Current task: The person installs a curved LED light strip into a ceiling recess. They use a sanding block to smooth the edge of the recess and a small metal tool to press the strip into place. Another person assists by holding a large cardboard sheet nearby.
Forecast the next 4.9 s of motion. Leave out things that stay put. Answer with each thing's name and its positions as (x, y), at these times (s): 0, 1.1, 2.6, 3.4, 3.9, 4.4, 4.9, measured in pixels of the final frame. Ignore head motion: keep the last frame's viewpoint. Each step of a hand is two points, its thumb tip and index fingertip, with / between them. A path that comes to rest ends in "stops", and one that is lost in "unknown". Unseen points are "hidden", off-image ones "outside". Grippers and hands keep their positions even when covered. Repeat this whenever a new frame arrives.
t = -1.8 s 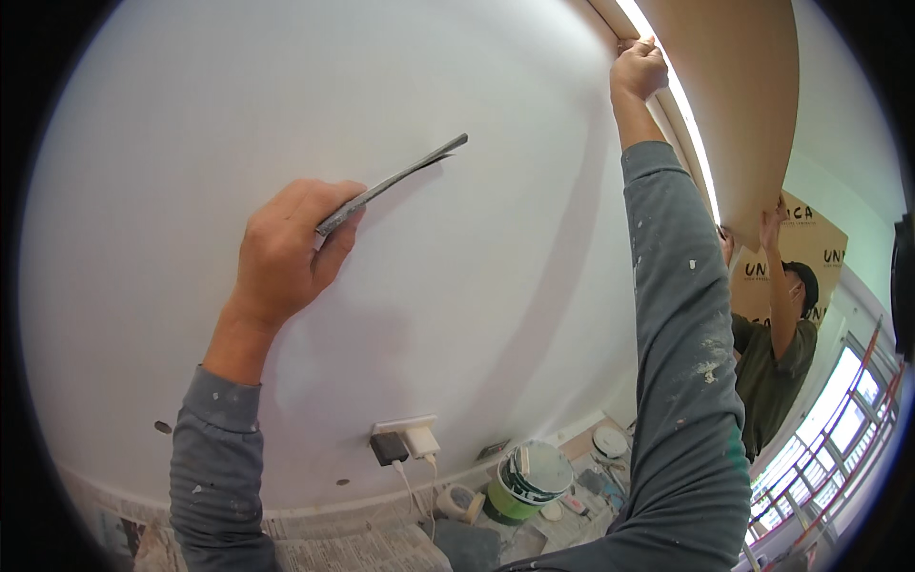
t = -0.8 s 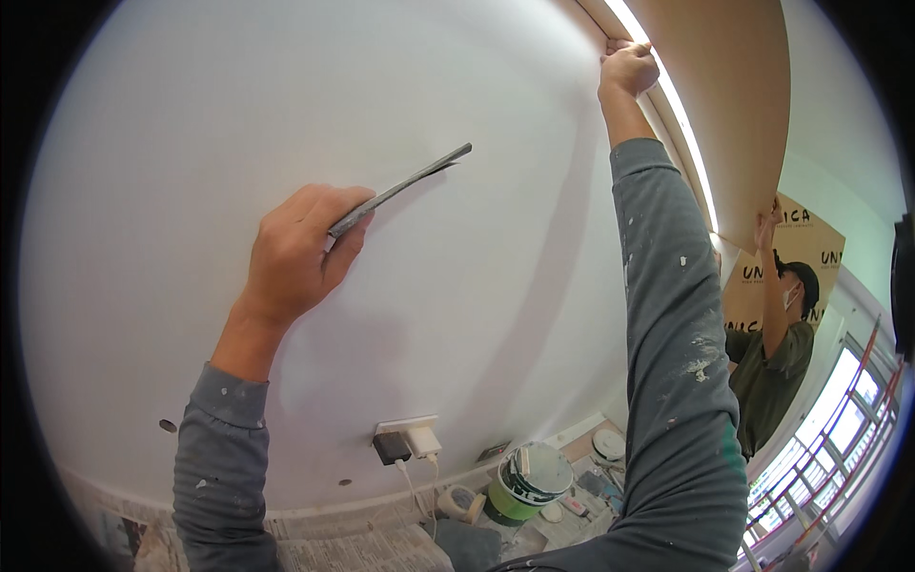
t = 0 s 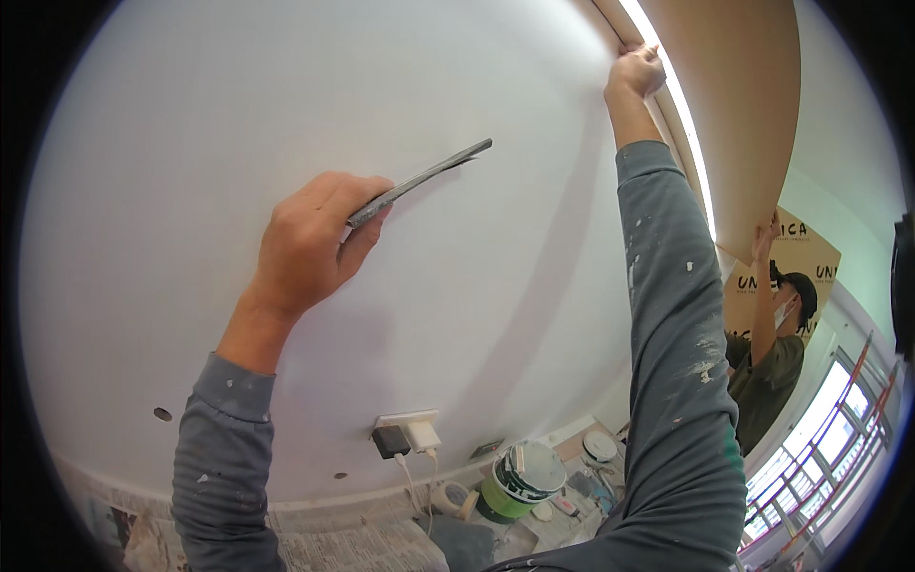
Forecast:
right hand: (655, 48)/(631, 51) (643, 38)/(650, 52) (630, 49)/(654, 60) (635, 50)/(651, 54) (655, 62)/(659, 65) (660, 63)/(649, 68) (641, 60)/(652, 66)

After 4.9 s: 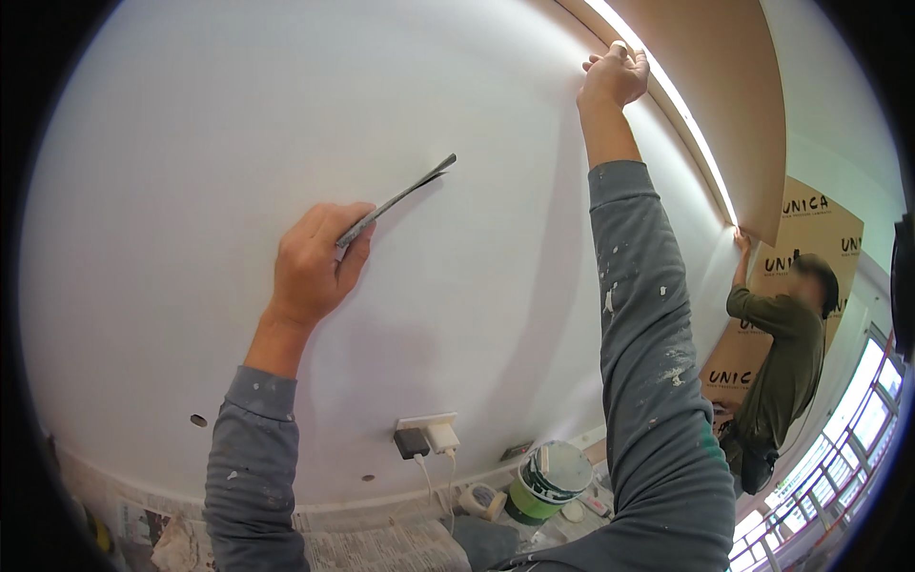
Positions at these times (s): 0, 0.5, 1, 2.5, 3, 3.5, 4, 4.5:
right hand: (616, 46)/(631, 51) (612, 43)/(635, 47) (611, 46)/(633, 46) (625, 35)/(633, 44) (616, 30)/(608, 32) (603, 28)/(596, 31) (614, 26)/(610, 29) (545, 18)/(534, 31)

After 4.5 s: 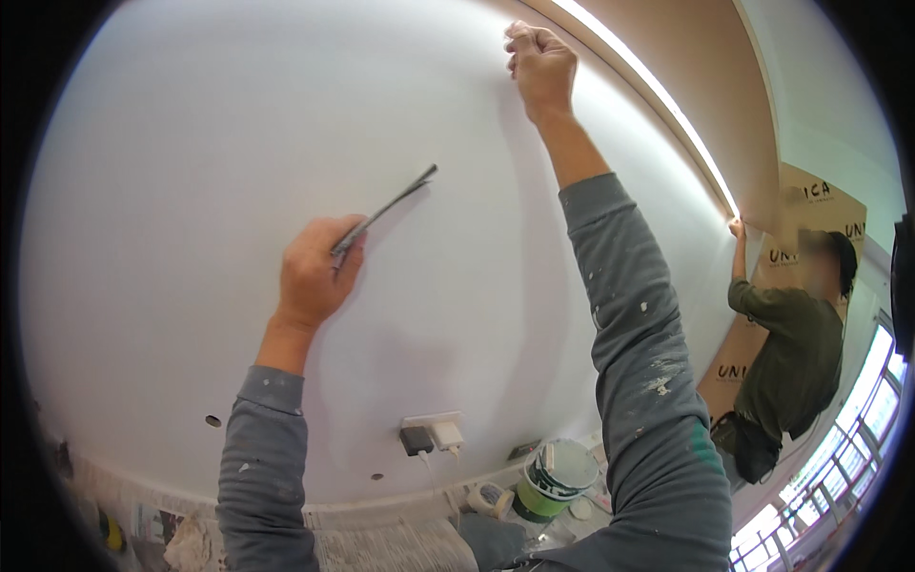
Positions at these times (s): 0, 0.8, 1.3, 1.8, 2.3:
folded dark gray sandpaper: (383, 210) (365, 196) (349, 202) (446, 292) outside
left hand: (359, 238)/(359, 223) (343, 230)/(342, 218) (326, 238)/(327, 226) (428, 325)/(417, 332) outside
right hand: (515, 25)/(506, 39) (536, 498)/(534, 502) (521, 531)/(526, 533) outside outside

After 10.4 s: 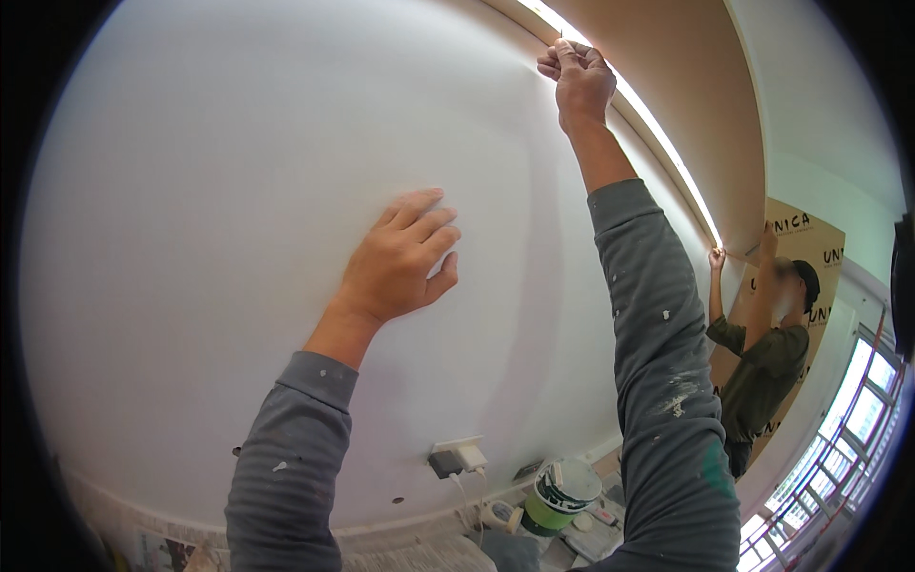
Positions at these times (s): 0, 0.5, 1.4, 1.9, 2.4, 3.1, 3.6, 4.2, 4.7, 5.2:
small thin metal tool: (562, 37) (542, 19) (539, 20) (584, 58) (645, 120) (630, 101) (632, 102) (632, 103) (626, 94) (625, 95)
right hand: (560, 42)/(556, 49) (544, 22)/(541, 31) (542, 23)/(539, 33) (582, 59)/(583, 64) (645, 120)/(642, 124) (633, 102)/(630, 105) (635, 103)/(632, 107) (633, 105)/(633, 108) (626, 97)/(624, 101) (627, 99)/(622, 105)

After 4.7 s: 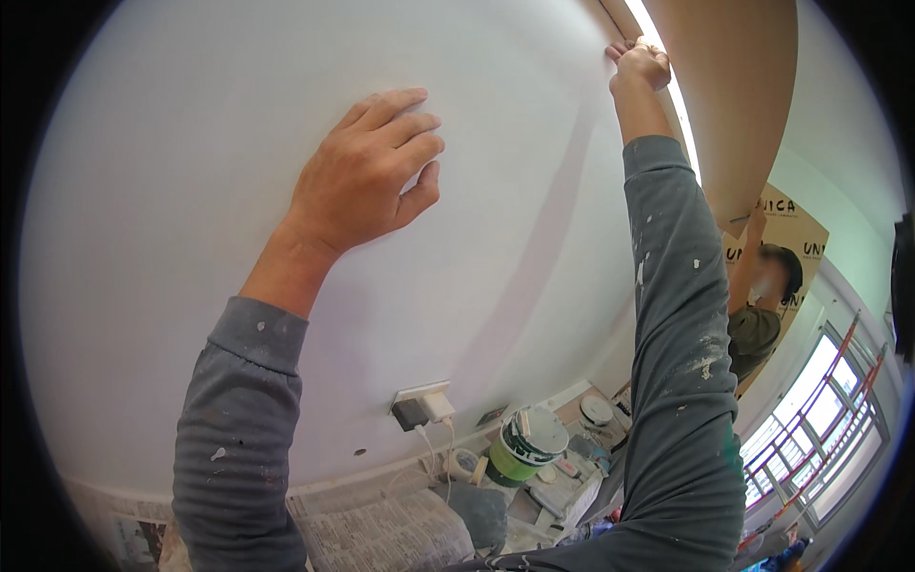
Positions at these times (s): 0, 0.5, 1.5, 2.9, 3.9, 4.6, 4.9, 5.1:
small thin metal tool: (642, 39) (640, 40) (639, 41) (637, 39) (639, 40) (660, 52) stops
right hand: (642, 42)/(638, 45) (642, 43)/(635, 48) (641, 46)/(638, 49) (638, 46)/(638, 49) (637, 45)/(635, 49) (657, 52)/(655, 52) stops

